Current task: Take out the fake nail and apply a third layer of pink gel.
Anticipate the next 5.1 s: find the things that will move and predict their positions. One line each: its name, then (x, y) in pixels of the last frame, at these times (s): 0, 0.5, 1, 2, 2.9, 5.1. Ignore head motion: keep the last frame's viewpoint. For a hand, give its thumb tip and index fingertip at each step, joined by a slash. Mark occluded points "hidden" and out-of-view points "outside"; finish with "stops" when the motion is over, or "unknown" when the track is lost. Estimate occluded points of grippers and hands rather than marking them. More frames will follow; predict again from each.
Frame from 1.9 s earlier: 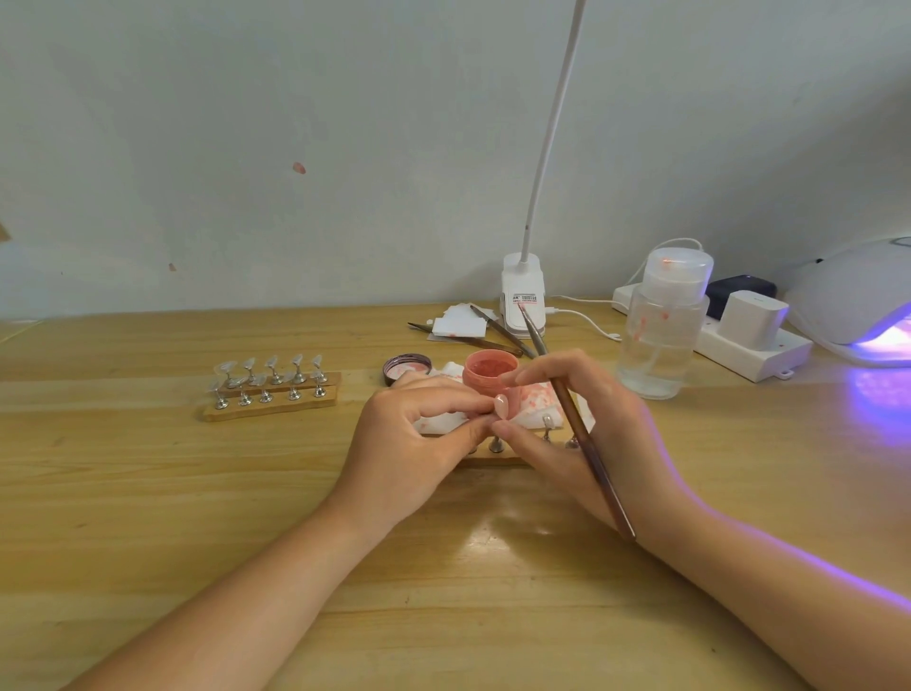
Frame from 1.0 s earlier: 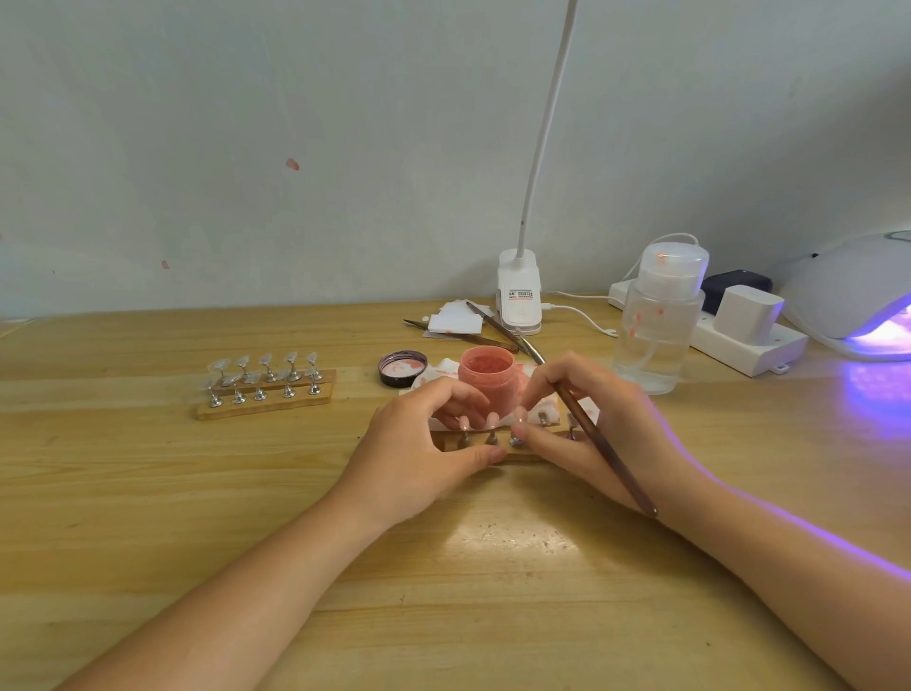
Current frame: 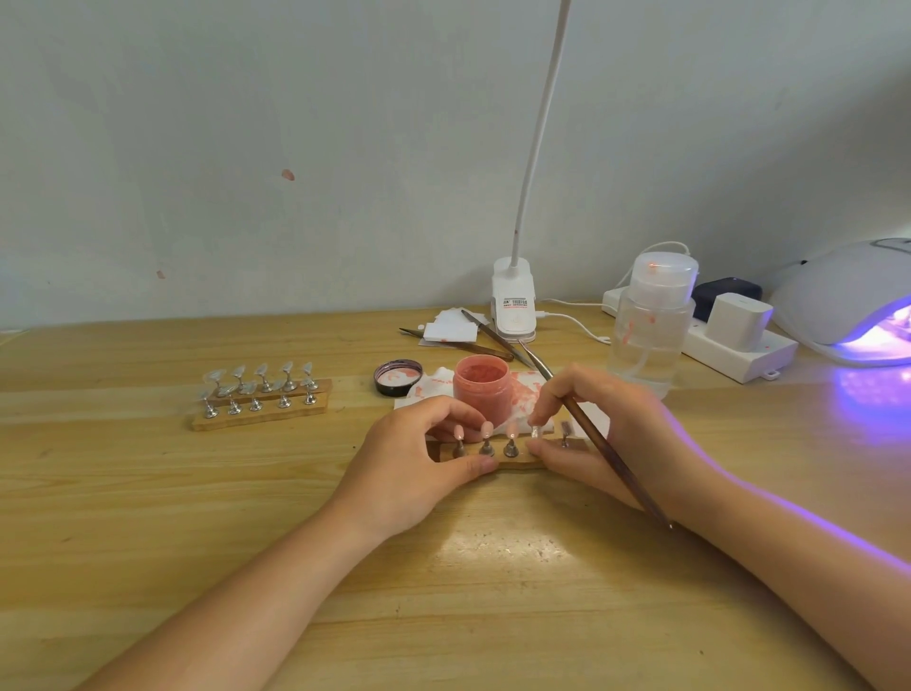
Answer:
brown-handled nail brush: (591, 430) (576, 441) (636, 321) (563, 289) (632, 442) (588, 474)
pink fake nail on metal stand: (535, 436) (502, 423) (476, 400) (463, 390) (469, 404) (467, 406)
left hand: (499, 462)/(494, 427) (521, 449)/(513, 433) (479, 408)/(492, 393) (464, 404)/(475, 389) (471, 407)/(477, 402) (463, 413)/(469, 404)
right hand: (521, 441)/(534, 412) (490, 436)/(510, 405) (581, 282)/(522, 307) (515, 273)/(538, 306) (567, 367)/(532, 419) (511, 402)/(488, 431)

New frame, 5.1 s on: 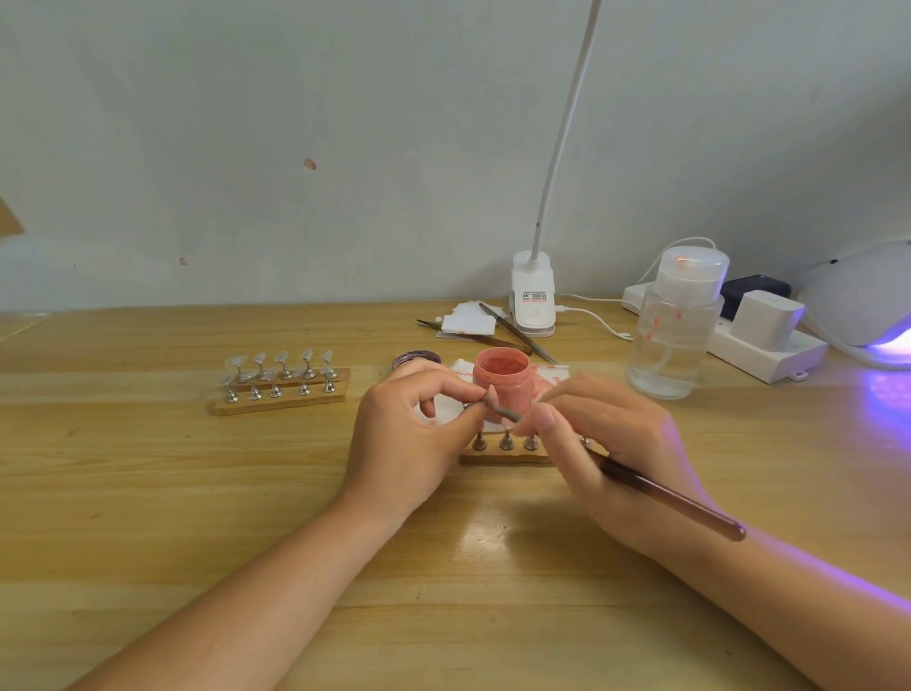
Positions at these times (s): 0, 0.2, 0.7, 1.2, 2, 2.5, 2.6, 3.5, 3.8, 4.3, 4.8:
brown-handled nail brush: (615, 469) (612, 462) (663, 433) (633, 451) (631, 447) (637, 447) (633, 451) (650, 458) (644, 454) (662, 444) (658, 439)
left hand: (485, 404)/(493, 395) (486, 403)/(490, 394) (485, 393)/(497, 381) (485, 398)/(495, 365) (485, 398)/(499, 372) (483, 400)/(498, 380) (483, 399)/(496, 381) (483, 399)/(494, 380) (483, 398)/(495, 374) stops
right hand: (537, 393)/(512, 422) (539, 389)/(508, 413) (623, 355)/(556, 392) (576, 373)/(522, 415) (573, 372)/(523, 413) (581, 369)/(522, 412) (574, 371)/(518, 418) (579, 370)/(524, 423) (585, 365)/(525, 418) (596, 363)/(534, 422) (582, 365)/(527, 431)

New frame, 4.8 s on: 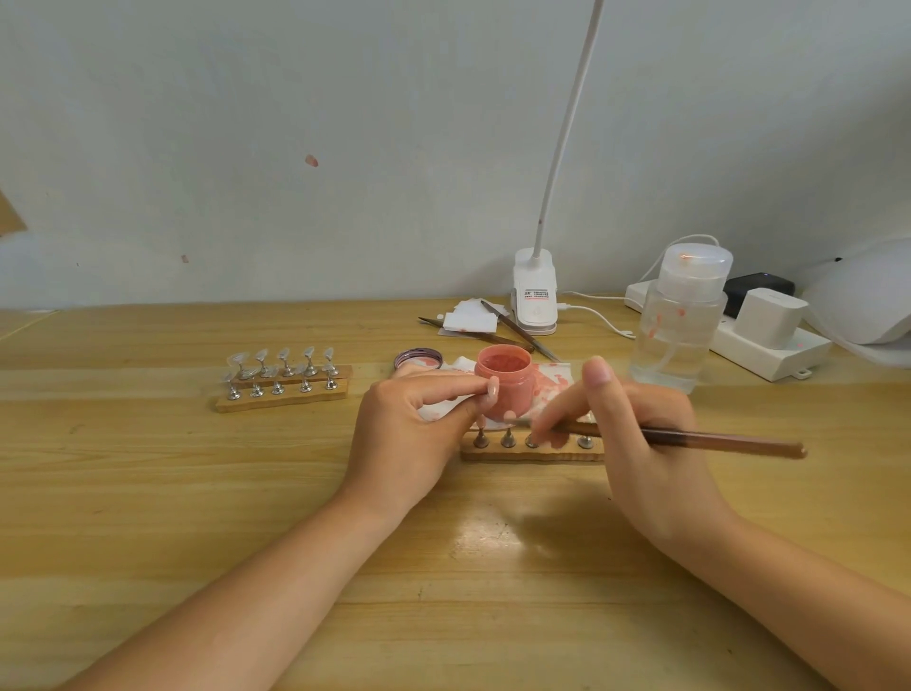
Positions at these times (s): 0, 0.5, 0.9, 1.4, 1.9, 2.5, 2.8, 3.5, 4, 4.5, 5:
brown-handled nail brush: (660, 436) (650, 442) (628, 452) (636, 456) (644, 461) (639, 444) (630, 437) (650, 436) (656, 442) (656, 446) (658, 422)
left hand: (491, 393)/(501, 367) (497, 391)/(493, 388) (488, 394)/(493, 388) (486, 396)/(490, 391) (481, 398)/(490, 396) (491, 389)/(494, 391) (489, 391)/(490, 390) (489, 390)/(501, 375) (492, 390)/(499, 362) (484, 395)/(500, 375) (506, 402)/(512, 372)
right hand: (585, 362)/(529, 428) (603, 359)/(542, 393) (576, 368)/(519, 410) unknown

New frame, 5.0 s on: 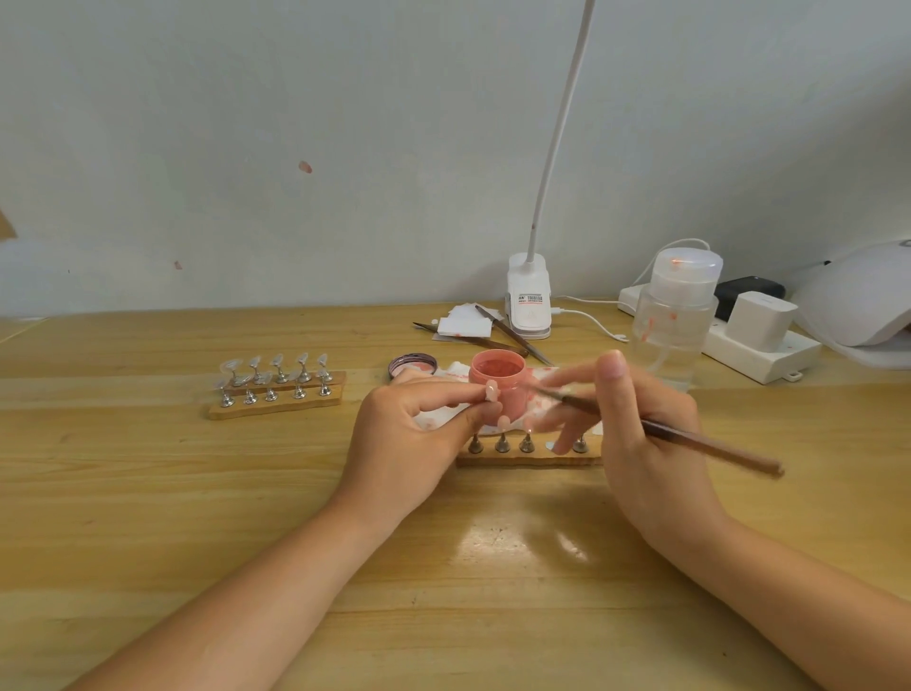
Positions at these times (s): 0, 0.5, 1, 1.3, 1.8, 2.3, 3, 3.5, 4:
brown-handled nail brush: (649, 426) (585, 422) (634, 403) (626, 413) (634, 411) (651, 402) (596, 427) (633, 299) (531, 310)
pink fake nail on metal stand: (490, 392) (509, 408) (556, 405) (556, 429) (551, 434) stops
pink fake nail on metal stand: (579, 445) (579, 445) (579, 445) (579, 445) (585, 423) (586, 418) (530, 404) (492, 381) (489, 374)
left hand: (499, 407)/(505, 377) (518, 421)/(522, 400) (535, 450)/(517, 401) (524, 449)/(506, 404) (512, 458)/(503, 419) (507, 456)/(499, 416) (529, 421)/(531, 409) (491, 402)/(501, 380) (483, 393)/(497, 375)
right hand: (616, 347)/(545, 383) (495, 425)/(523, 392) (541, 411)/(563, 383) (543, 431)/(559, 402) (547, 437)/(563, 401) (569, 417)/(583, 394) (496, 437)/(517, 389) (618, 230)/(533, 283) (473, 302)/(499, 347)

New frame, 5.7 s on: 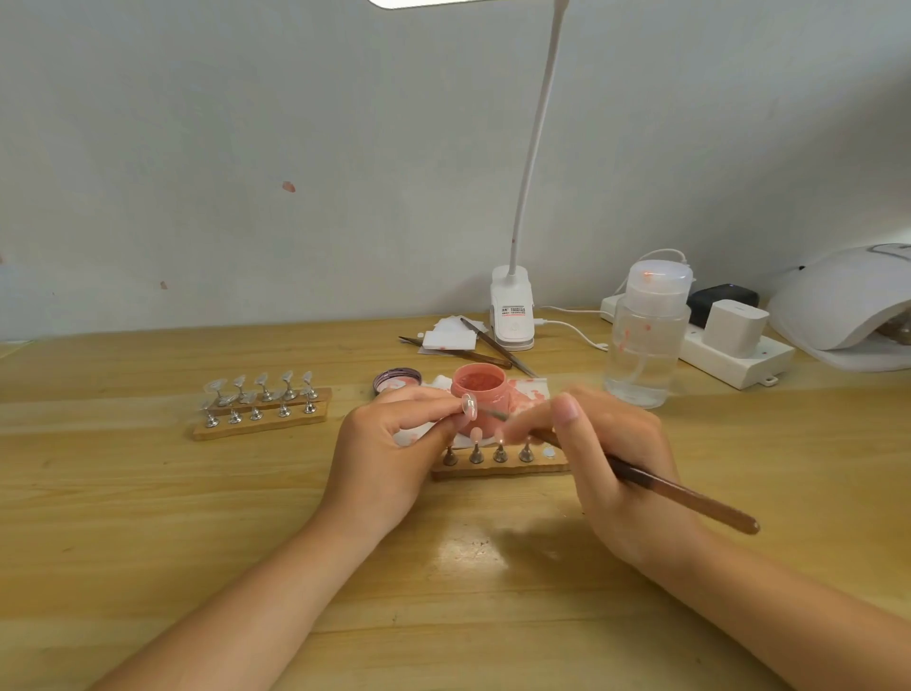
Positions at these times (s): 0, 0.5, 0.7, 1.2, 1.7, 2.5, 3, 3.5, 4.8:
left hand: (464, 418)/(473, 390) (464, 413)/(480, 390) (467, 413)/(482, 391) (469, 415)/(489, 398) (465, 418)/(485, 394) (469, 418)/(488, 401) (464, 413)/(471, 406) (463, 417)/(476, 398) (463, 413)/(474, 406)
right hand: (548, 396)/(497, 432) (565, 385)/(501, 430) (560, 386)/(501, 443) (550, 389)/(496, 438) (546, 391)/(489, 430) (547, 392)/(490, 426) (563, 382)/(508, 416) (518, 401)/(494, 446) (545, 398)/(507, 450)

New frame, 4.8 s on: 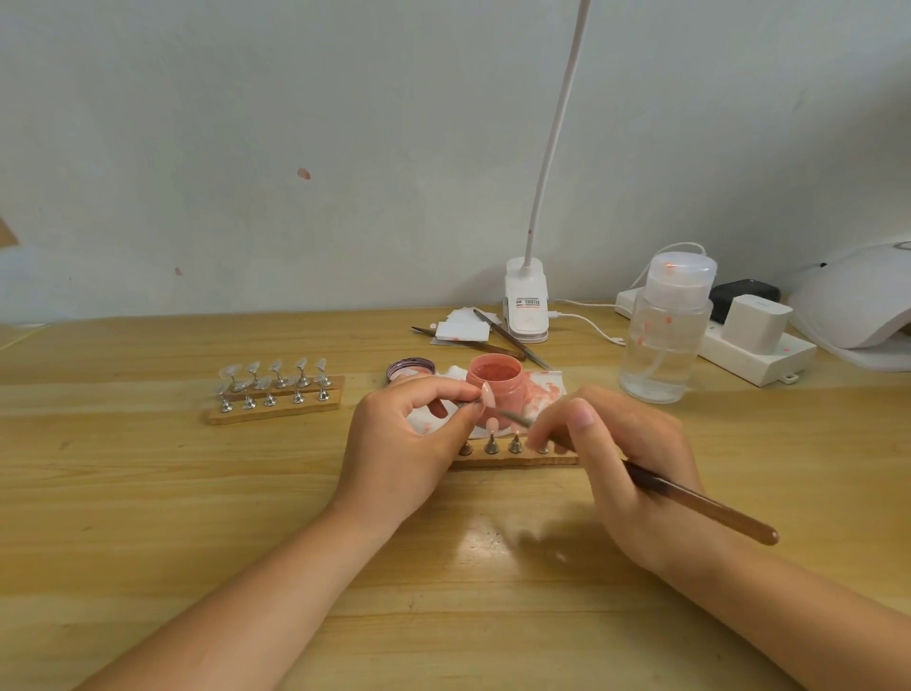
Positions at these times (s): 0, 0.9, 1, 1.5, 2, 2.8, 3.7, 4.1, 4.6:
brown-handled nail brush: (632, 473) (622, 451) (643, 460) (634, 456) (623, 452) (626, 460) (645, 449) (617, 462) (653, 464)
right hand: (569, 387)/(526, 440) (573, 379)/(526, 423) (588, 375)/(531, 437) (577, 375)/(530, 435) (573, 377)/(525, 424) (573, 382)/(527, 433) (598, 371)/(543, 408) (560, 391)/(519, 426) (596, 380)/(540, 433)

